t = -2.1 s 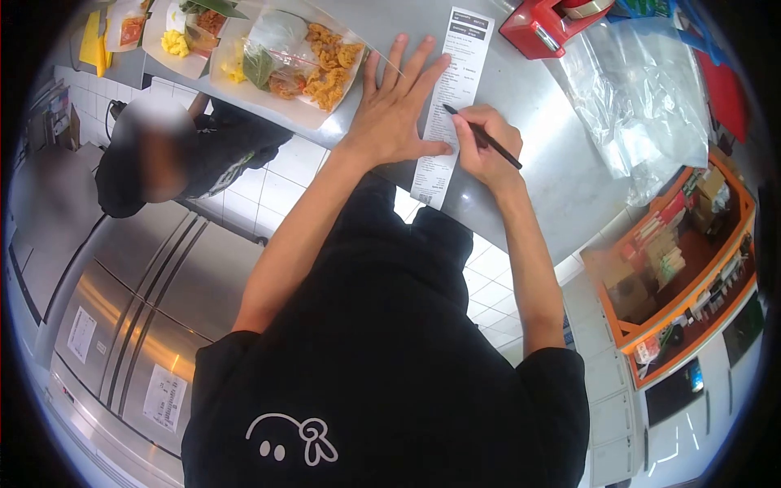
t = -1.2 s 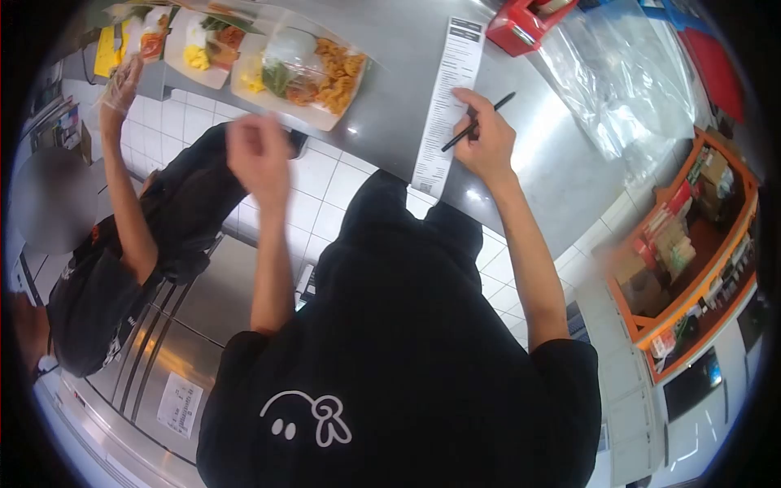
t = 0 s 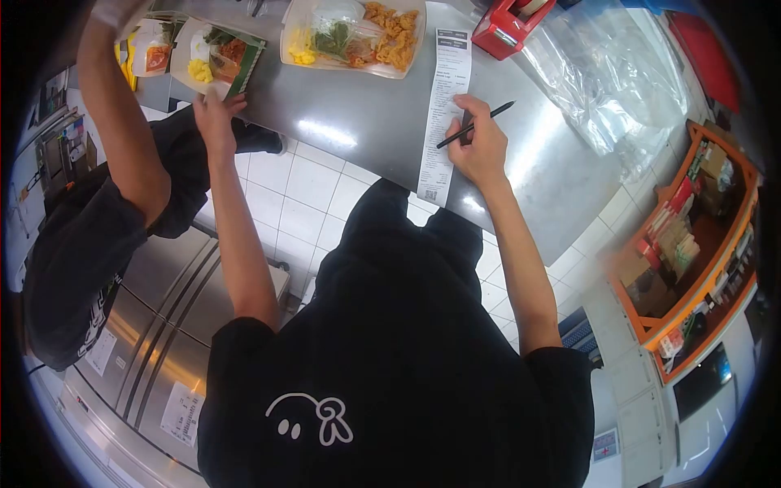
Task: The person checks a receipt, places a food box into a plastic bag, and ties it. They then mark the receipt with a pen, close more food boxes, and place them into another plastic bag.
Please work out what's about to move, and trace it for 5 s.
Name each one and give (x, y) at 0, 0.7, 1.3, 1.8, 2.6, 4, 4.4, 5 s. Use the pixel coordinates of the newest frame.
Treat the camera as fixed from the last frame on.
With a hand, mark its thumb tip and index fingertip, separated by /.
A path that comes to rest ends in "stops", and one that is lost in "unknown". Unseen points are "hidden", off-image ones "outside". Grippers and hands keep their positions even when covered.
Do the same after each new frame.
black pen: (476, 124) (471, 124) (475, 124) (465, 125) (456, 136) (455, 136) (457, 139) (441, 148)
paper meal box with rice, egg and red sauce: (215, 57) (246, 58) (249, 56) (249, 56) (259, 51) (256, 48) (257, 47) (252, 54)
left hand: (213, 86)/(216, 84) (254, 90)/(248, 89) (424, 159)/(427, 139) (420, 167)/(425, 151) (209, 34)/(206, 22) (196, 43)/(216, 33) (198, 42)/(217, 34) (407, 149)/(423, 114)
right hand: (457, 121)/(461, 100) (458, 120)/(454, 101) (454, 122)/(460, 103) (448, 128)/(455, 106) (426, 136)/(457, 96) (438, 147)/(451, 114) (422, 151)/(460, 110) (416, 147)/(453, 113)

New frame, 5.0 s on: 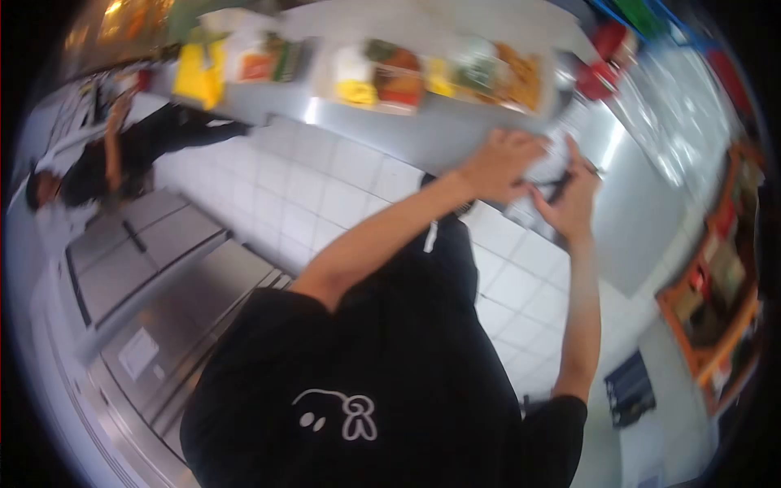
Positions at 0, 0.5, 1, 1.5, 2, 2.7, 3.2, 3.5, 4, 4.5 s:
black pen: (559, 183) (578, 209) (561, 201) (568, 194) (563, 200) (557, 196) (560, 199) (558, 196) (563, 189) (574, 219)
paper meal box with rice and sauce packet: (265, 59) (265, 59) (265, 59) (265, 59) (265, 59) (265, 59) (276, 58) (281, 59) (275, 66) (275, 66)
left hand: (526, 183)/(542, 151) (534, 196)/(556, 140) (533, 196)/(556, 137) (533, 195)/(557, 138) (519, 188)/(537, 149) (487, 189)/(492, 174) (242, 69)/(230, 62) (249, 74)/(236, 65) (410, 151)/(416, 137) (535, 207)/(558, 158)
right hand: (535, 182)/(570, 151) (581, 188)/(568, 182) (549, 182)/(551, 184) (557, 173)/(556, 174) (562, 175)/(559, 165) (550, 175)/(559, 153) (551, 171)/(554, 162) (551, 171)/(555, 160) (553, 180)/(565, 153) (579, 199)/(581, 185)

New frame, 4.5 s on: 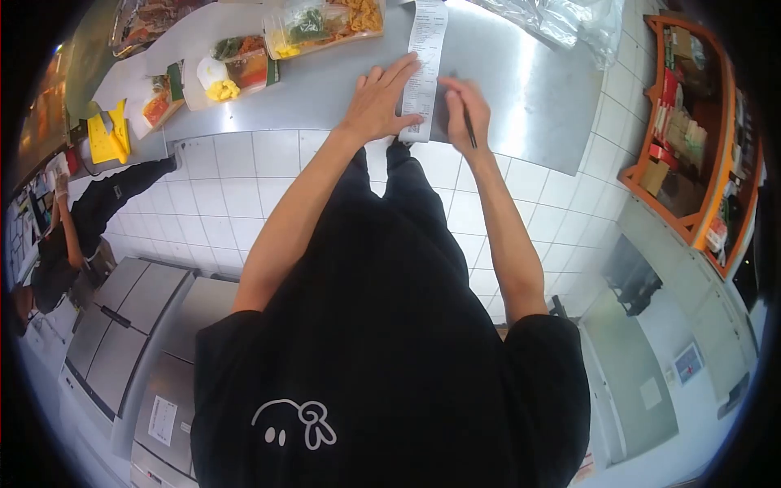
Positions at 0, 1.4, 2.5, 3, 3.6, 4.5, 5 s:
black pen: (465, 112) (418, 64) stops
paper meal box with rice and sauce packet: (156, 101) (156, 101) (158, 103) (133, 148) (541, 100) stops
left hand: (418, 116)/(418, 62) (275, 124)/(275, 114) (131, 125)/(138, 115) (85, 168)/(97, 139) (517, 63)/(516, 48) (562, 44)/(560, 45) (520, 88)/(511, 62)
right hand: (455, 89)/(451, 75) (410, 77)/(427, 69) (159, 80)/(173, 69) (146, 130)/(166, 102) (591, 118)/(590, 106) (606, 87)/(598, 80) (577, 131)/(574, 102)

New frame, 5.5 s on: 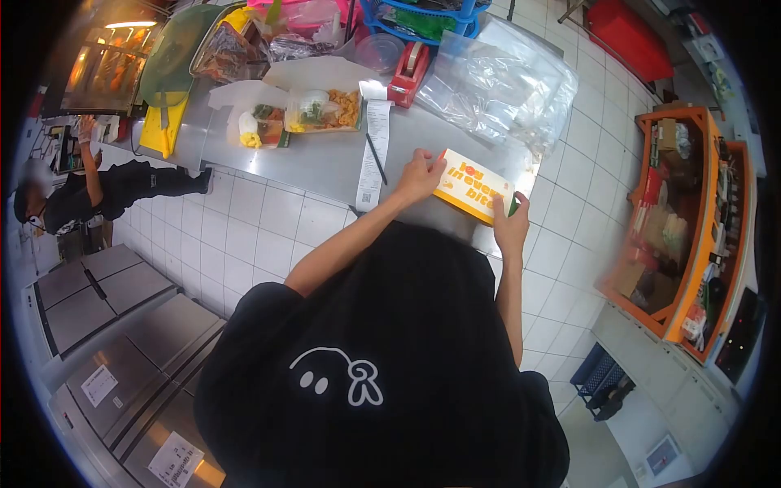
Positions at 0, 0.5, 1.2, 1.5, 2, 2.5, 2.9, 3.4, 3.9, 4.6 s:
paper meal box with rice, egg and red sauce: (259, 127) (259, 127) (259, 127) (259, 127) (259, 127) (259, 127) (259, 127) (252, 132) (243, 139) (249, 142)
left hand: (444, 162)/(433, 153) (441, 168)/(439, 168) (445, 211)/(477, 174) (450, 204)/(479, 184) (449, 204)/(479, 196) (449, 207)/(475, 195) (265, 124)/(256, 117) (217, 105)/(219, 99) (205, 126)/(206, 116) (221, 138)/(220, 134)
right hand: (494, 195)/(519, 191) (486, 206)/(491, 200) (464, 220)/(480, 179) (472, 215)/(479, 184) (478, 218)/(486, 206) (468, 216)/(481, 205) (327, 133)/(332, 118) (247, 110)/(257, 104) (250, 115)/(248, 104) (244, 136)/(267, 121)

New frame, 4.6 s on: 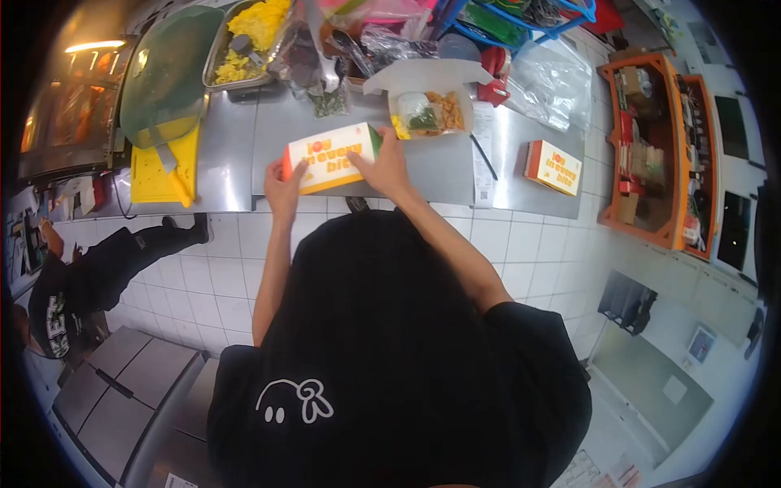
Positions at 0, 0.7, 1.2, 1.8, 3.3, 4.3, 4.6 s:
paper meal box with fried chicken, rice and egg: (431, 113) (431, 113) (431, 113) (431, 113) (431, 113) (415, 120) (385, 147)
paper meal box with rice, egg and red sauce: (332, 159) (337, 161) (336, 155) (332, 151) (569, 177) stops
left hand: (302, 158)/(288, 156) (295, 160)/(295, 156) (329, 181)/(336, 135) (325, 177)/(341, 146) (552, 189)/(579, 172) (360, 95)/(355, 93) (348, 106)/(350, 106)
right hand: (354, 150)/(380, 129) (351, 149)/(370, 139) (355, 179)/(339, 145) (351, 173)/(342, 151) (582, 204)/(586, 193) (443, 86)/(436, 81) (415, 96)/(410, 97)

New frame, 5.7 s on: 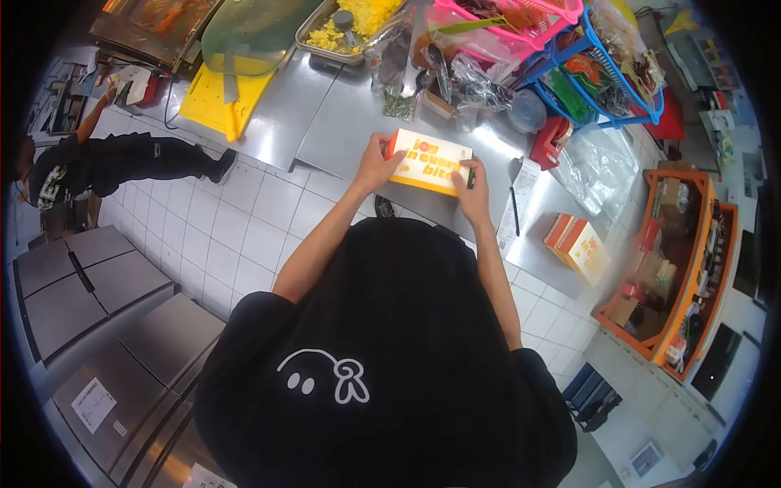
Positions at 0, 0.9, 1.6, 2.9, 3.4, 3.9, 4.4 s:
paper meal box with fried chicken, rice and egg: (428, 163) (427, 163) (430, 163) (430, 162) (430, 167) (570, 243) (573, 249)
left hand: (405, 150)/(391, 139) (396, 146)/(394, 140) (414, 185)/(440, 147) (409, 175)/(440, 165) (410, 175)/(438, 151) (565, 247)/(598, 237) (594, 228)/(580, 210)
right hand: (457, 173)/(463, 155) (449, 164)/(459, 165) (439, 188)/(446, 156) (444, 185)/(442, 167) (445, 193)/(445, 171) (590, 280)/(607, 265) (614, 263)/(598, 253)

